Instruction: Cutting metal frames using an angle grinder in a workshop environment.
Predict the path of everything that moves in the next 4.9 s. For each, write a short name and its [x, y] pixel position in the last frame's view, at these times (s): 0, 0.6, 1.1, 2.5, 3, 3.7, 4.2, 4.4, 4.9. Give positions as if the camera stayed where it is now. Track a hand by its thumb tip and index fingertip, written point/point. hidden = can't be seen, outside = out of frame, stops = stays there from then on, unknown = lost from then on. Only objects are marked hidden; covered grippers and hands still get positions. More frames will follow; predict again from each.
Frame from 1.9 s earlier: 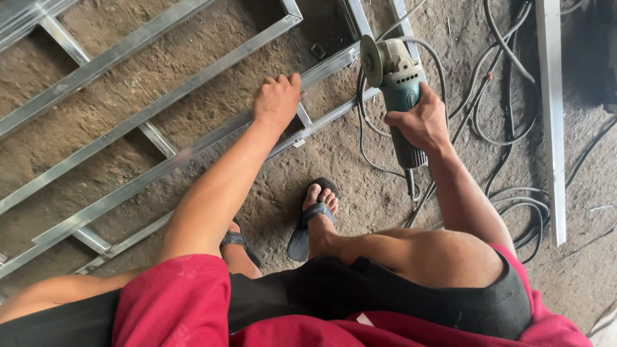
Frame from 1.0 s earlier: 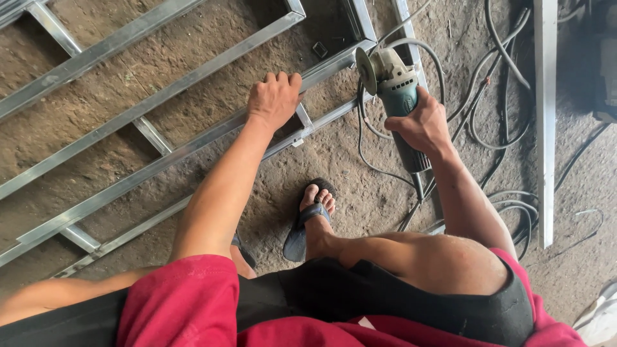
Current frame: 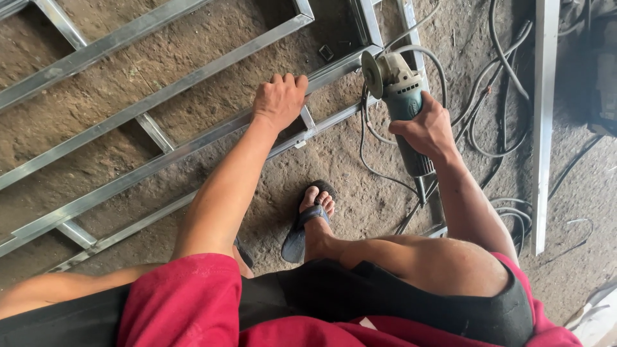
teal angle grinder: [404, 106] [405, 106] [405, 106] [404, 95] [407, 94] [402, 99] [395, 101] [393, 102] [390, 105]
right hand: [383, 127]/[405, 111] [384, 127]/[406, 112] [387, 128]/[408, 111] [388, 119]/[408, 99] [392, 120]/[412, 103] [382, 125]/[406, 107] [377, 124]/[401, 103] [382, 125]/[403, 101] [378, 130]/[403, 106]

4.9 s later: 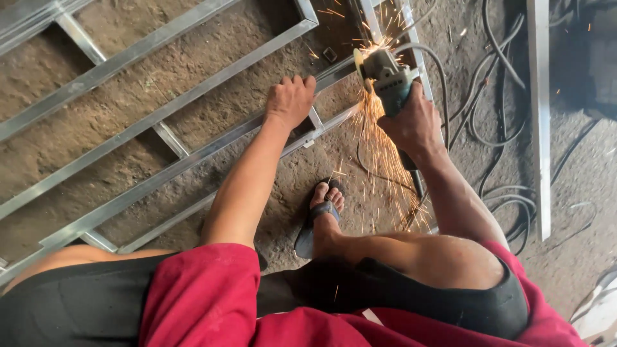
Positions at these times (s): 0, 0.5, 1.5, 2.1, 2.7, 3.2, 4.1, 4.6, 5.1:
teal angle grinder: [393, 97] [411, 120] [400, 104] [396, 105] [407, 102] [395, 104] [398, 102] [399, 101] [400, 94]
mitred square steel tube: [207, 151] [244, 127] [244, 123] [240, 125] [239, 127] [237, 128] [234, 132] stops
left hand: [315, 98]/[303, 90] [312, 89]/[327, 68] [332, 80]/[325, 69] [329, 83]/[324, 71] [333, 80]/[325, 72] [336, 81]/[324, 71] [329, 87]/[324, 74] [327, 85]/[324, 75] [334, 84]/[323, 76]
right hand: [384, 122]/[405, 98] [394, 136]/[411, 128] [385, 119]/[397, 109] [381, 121]/[393, 108] [392, 116]/[407, 108] [381, 119]/[394, 108] [382, 117]/[396, 104] [385, 116]/[395, 104] [381, 112]/[396, 102]

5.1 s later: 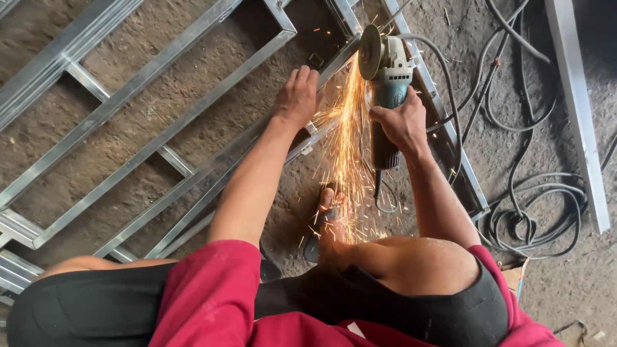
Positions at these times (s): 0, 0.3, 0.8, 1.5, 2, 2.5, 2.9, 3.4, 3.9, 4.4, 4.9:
teal angle grinder: [389, 93] [390, 95] [391, 92] [388, 91] [394, 74] [405, 60] [419, 78] [441, 77] [446, 99] [455, 42] [461, 22]
mitred square steel tube: [231, 147] [234, 147] [233, 147] [241, 147] [226, 158] [238, 151] [246, 146] [260, 143] [260, 143] [260, 143] [241, 156]
left hand: [325, 90]/[313, 84] [321, 94]/[312, 87] [325, 92]/[312, 85] [325, 92]/[314, 82] [312, 90]/[305, 74] [314, 90]/[307, 70] [313, 84]/[301, 75] [410, 136]/[389, 139] [434, 163]/[385, 142] [414, 143]/[395, 121] [228, 200]/[217, 195]
right hand: [370, 114]/[387, 102] [372, 116]/[389, 103] [374, 114]/[391, 99] [372, 115]/[391, 98] [393, 107]/[420, 62] [410, 76]/[435, 36] [419, 103]/[439, 54] [417, 93]/[431, 88] [436, 105]/[441, 102] [433, 71]/[456, 52] [446, 48]/[464, 22]

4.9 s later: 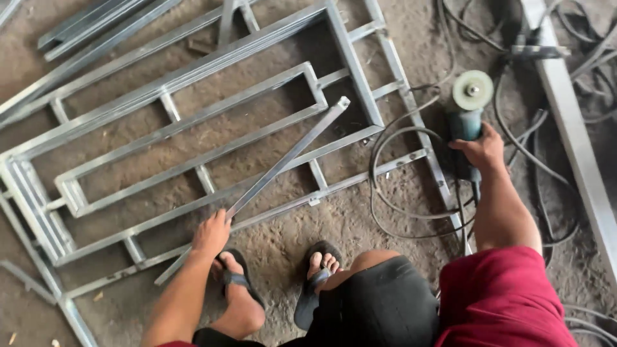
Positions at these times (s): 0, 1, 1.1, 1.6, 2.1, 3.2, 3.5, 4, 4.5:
teal angle grinder: [468, 125] [416, 149] stops
mitred square steel tube: [255, 188] [205, 156] [199, 158] [200, 161] [214, 155] [197, 155] [199, 158] [192, 158] [197, 155]
left hand: [231, 222]/[224, 214] [177, 175]/[175, 164] [176, 173]/[176, 161] [183, 176]/[178, 166] [169, 181]/[169, 172] [159, 178]/[153, 170] [169, 177]/[166, 171] [155, 170]/[157, 172] [162, 171]/[160, 171]
right hand: [451, 143]/[472, 126] [257, 157]/[249, 134] [241, 163]/[230, 152] [266, 133]/[259, 132] [263, 124]/[265, 134] [254, 131]/[252, 131] [253, 136]/[251, 128] [267, 133]/[265, 119] [275, 131]/[277, 117]

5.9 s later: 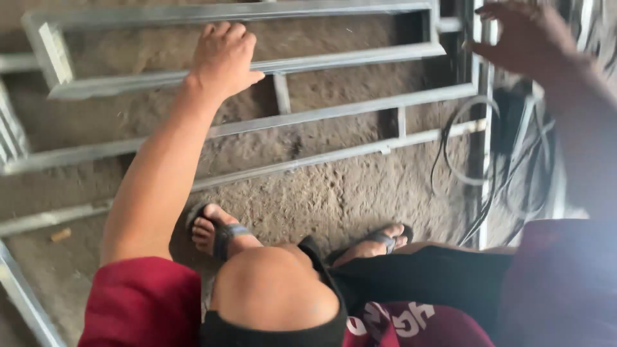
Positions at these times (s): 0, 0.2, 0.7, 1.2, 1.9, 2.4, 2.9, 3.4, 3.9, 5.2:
mitred square steel tube: [255, 69] [307, 83] [294, 79] [291, 32] [298, 26] [306, 29] [277, 33] [291, 52] [291, 52] [341, 34]
welding electrode holder: hidden hidden hidden hidden [344, 335] [344, 335] [344, 335] [344, 335] [343, 337] [450, 243]
left hand: [260, 75]/[244, 49] [327, 76]/[325, 63] [328, 79]/[333, 59] [323, 40]/[323, 26] [326, 34]/[326, 21] [335, 29]/[339, 16] [331, 32]/[334, 19] [335, 23]/outside [329, 34]/[337, 5] [352, 40]/[351, 28]
right hand: [468, 43]/[482, 12] [505, 115]/[506, 100] [445, 192]/[445, 183] [423, 189]/[421, 181] [395, 192]/[397, 187] [370, 265]/[364, 261] [364, 302]/[371, 287] outside [321, 335]/[320, 342] [393, 261]/[378, 267]

